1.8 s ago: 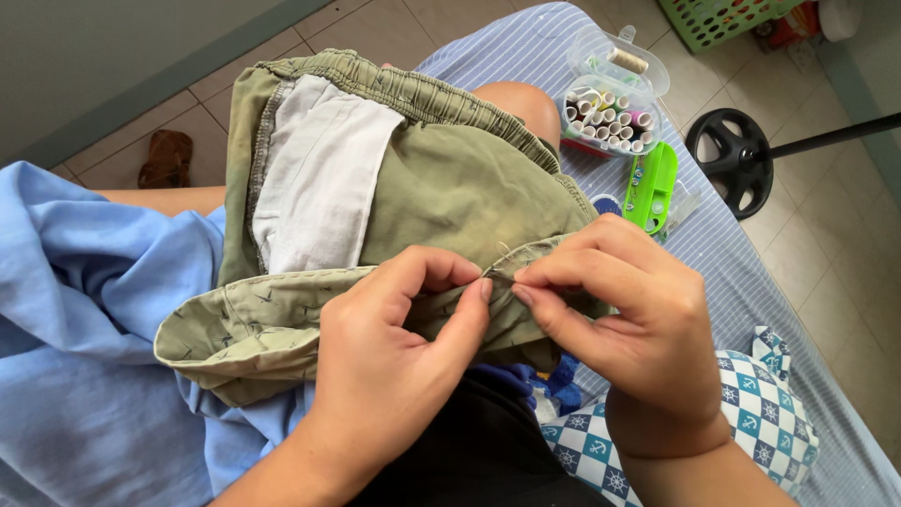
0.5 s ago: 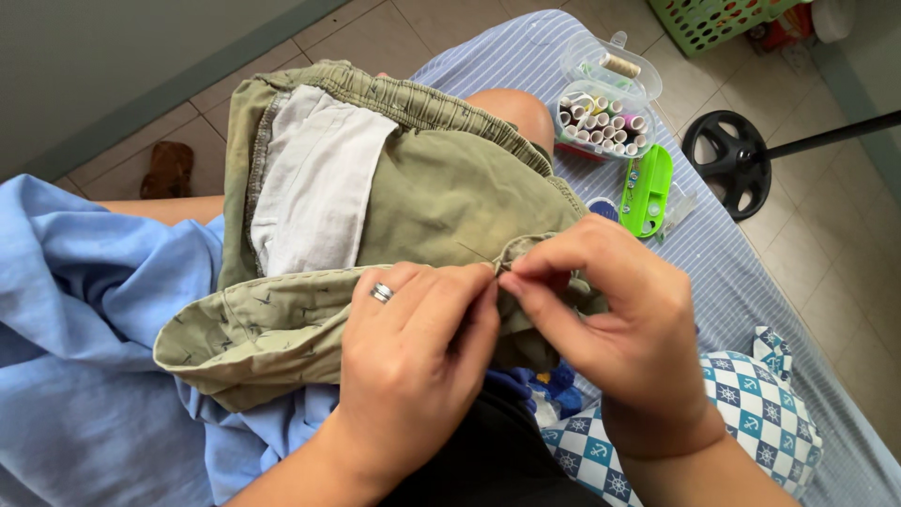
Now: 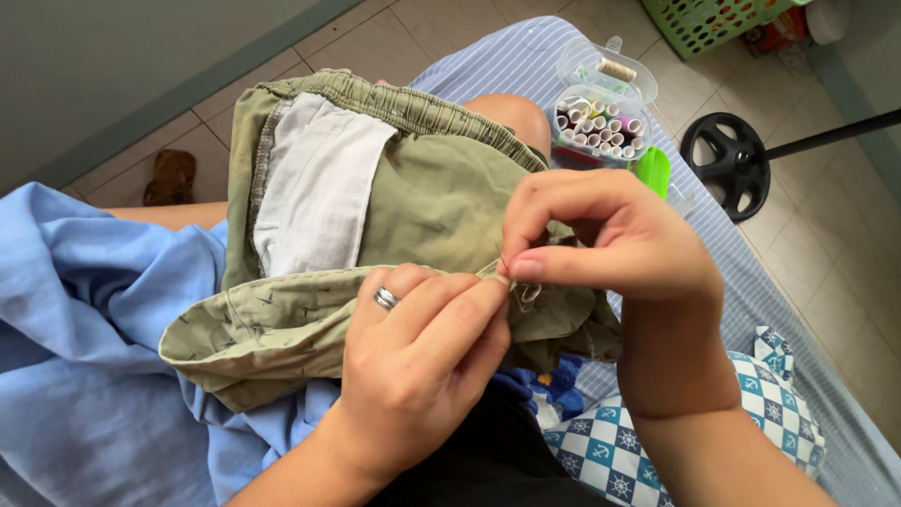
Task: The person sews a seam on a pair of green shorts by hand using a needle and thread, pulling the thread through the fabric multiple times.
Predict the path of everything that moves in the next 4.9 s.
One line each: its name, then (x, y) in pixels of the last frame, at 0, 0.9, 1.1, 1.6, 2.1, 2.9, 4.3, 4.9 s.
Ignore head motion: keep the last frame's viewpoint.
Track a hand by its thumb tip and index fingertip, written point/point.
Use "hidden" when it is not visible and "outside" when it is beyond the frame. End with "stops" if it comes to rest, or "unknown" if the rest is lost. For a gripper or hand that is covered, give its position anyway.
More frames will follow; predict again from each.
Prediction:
sewing needle with thread: (501, 268) (527, 72) (557, 84) (495, 260) (491, 265) (500, 289) (666, 274) (496, 278)
left hand: (501, 305)/(502, 281) (496, 309)/(503, 290) (481, 301)/(481, 281) (474, 296)/(470, 283) (478, 294)/(475, 280) (485, 296)/(475, 294) (482, 270)/(471, 267) (469, 279)/(454, 269)
right hand: (526, 270)/(522, 269) (542, 81)/(533, 95) (566, 95)/(551, 102) (500, 243)/(494, 238) (497, 251)/(492, 246) (514, 264)/(511, 269) (704, 278)/(695, 261) (533, 286)/(525, 261)

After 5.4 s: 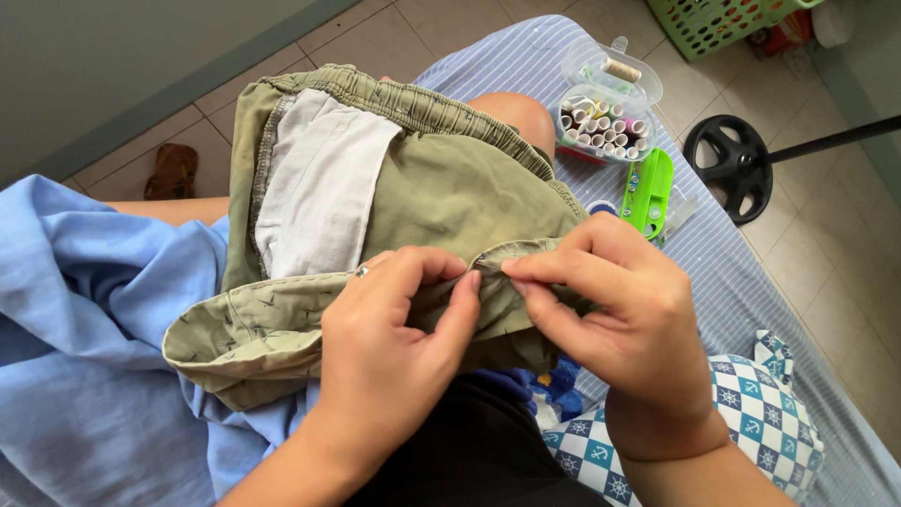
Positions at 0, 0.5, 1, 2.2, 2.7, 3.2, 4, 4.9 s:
sewing needle with thread: (497, 276) (488, 273) (492, 268) (542, 86) (485, 200) (487, 269) (490, 282) (492, 284)
left hand: (470, 279)/(453, 273) (485, 290)/(475, 280) (487, 297)/(490, 271) (485, 305)/(487, 289) (480, 304)/(474, 290) (480, 301)/(474, 290) (480, 297)/(476, 291) (481, 305)/(484, 301)
right hand: (525, 286)/(518, 261) (503, 276)/(497, 254) (507, 274)/(508, 264) (548, 88)/(530, 89) (518, 168)/(518, 173) (503, 247)/(491, 253) (486, 255)/(491, 264) (488, 266)/(473, 248)

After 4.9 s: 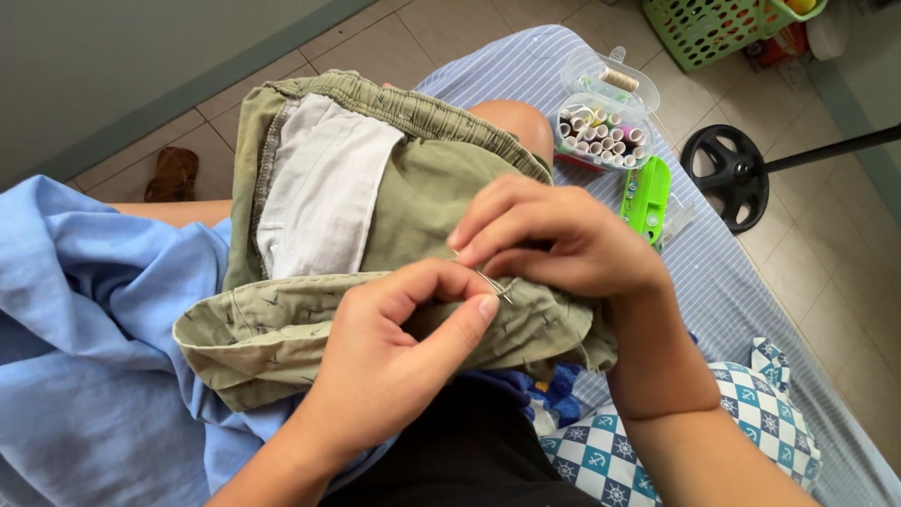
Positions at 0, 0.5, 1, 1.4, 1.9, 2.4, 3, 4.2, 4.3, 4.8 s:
sewing needle with thread: (496, 287) (501, 297) (519, 317) (566, 324) (644, 329) (650, 303) (485, 282) (483, 262) (488, 259) (535, 173)
left hand: (485, 307)/(487, 304) (478, 291)/(476, 293) (482, 291)/(470, 285) (473, 275)/(461, 270) (483, 272)/(469, 271) (474, 281)/(468, 265) (467, 293)/(453, 289) (472, 291)/(469, 276) (479, 295)/(480, 283) (490, 308)/(488, 296)
right hand: (492, 269)/(478, 251) (506, 263)/(496, 262) (512, 336)/(518, 321) (594, 333)/(591, 340) (666, 319)/(677, 309) (691, 310)/(673, 309) (505, 297)/(512, 281) (525, 274)/(538, 248) (554, 237)/(558, 218) (536, 190)/(534, 199)

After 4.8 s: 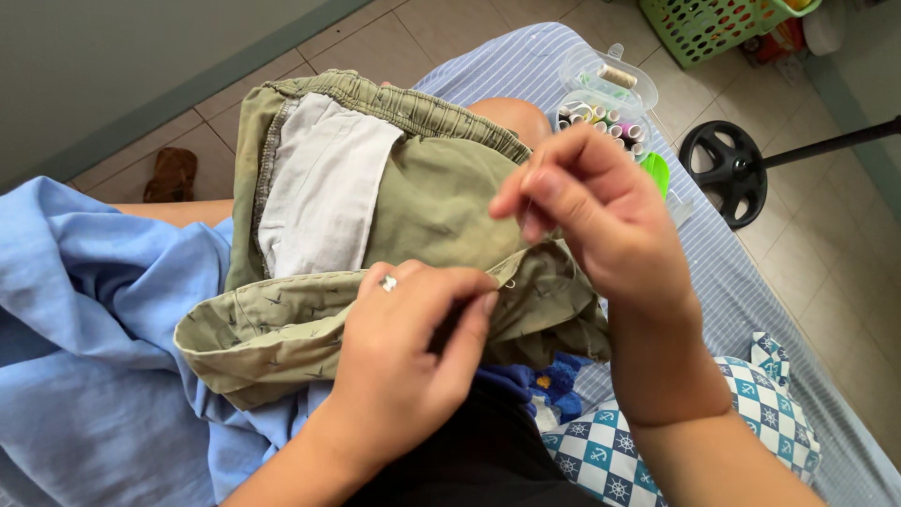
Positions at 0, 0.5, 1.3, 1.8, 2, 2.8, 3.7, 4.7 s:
sewing needle with thread: (532, 169) (547, 105) (488, 262) (485, 277) (487, 284) (484, 304) (497, 282) (572, 277)
left hand: (489, 304)/(487, 292) (482, 303)/(493, 292) (471, 301)/(466, 288) (472, 296)/(466, 286) (475, 299)/(470, 291) (475, 296)/(467, 294) (472, 282)/(468, 280) (483, 279)/(473, 265)
right hand: (534, 186)/(531, 195) (565, 106)/(552, 108) (499, 237)/(494, 240) (498, 249)/(490, 260) (494, 259)/(492, 269) (498, 270)/(497, 266) (513, 300)/(513, 284) (584, 279)/(586, 278)

